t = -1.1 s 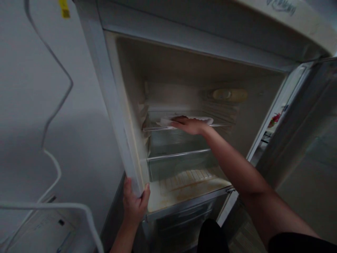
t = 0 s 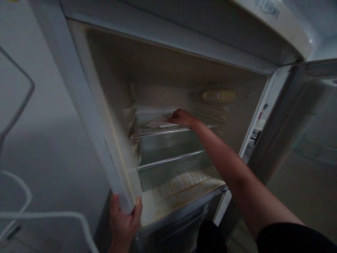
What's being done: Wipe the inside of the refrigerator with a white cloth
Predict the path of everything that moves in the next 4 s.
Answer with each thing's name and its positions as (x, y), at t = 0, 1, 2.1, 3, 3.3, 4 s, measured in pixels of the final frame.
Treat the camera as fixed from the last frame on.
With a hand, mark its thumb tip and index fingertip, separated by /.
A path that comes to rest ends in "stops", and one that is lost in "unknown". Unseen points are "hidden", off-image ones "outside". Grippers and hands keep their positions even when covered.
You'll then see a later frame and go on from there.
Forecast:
white cloth: (164, 123) (183, 121) (176, 121) (176, 134) (182, 183) (189, 217)
left hand: (140, 197)/(126, 191) (140, 199)/(122, 190) (139, 199)/(120, 192) (176, 210)/(183, 200) (186, 179)/(173, 158) (193, 195)/(182, 196)
right hand: (167, 121)/(171, 121) (191, 112)/(191, 109) (174, 122)/(175, 121) (189, 125)/(187, 126) (194, 179)/(188, 179) (202, 197)/(196, 192)

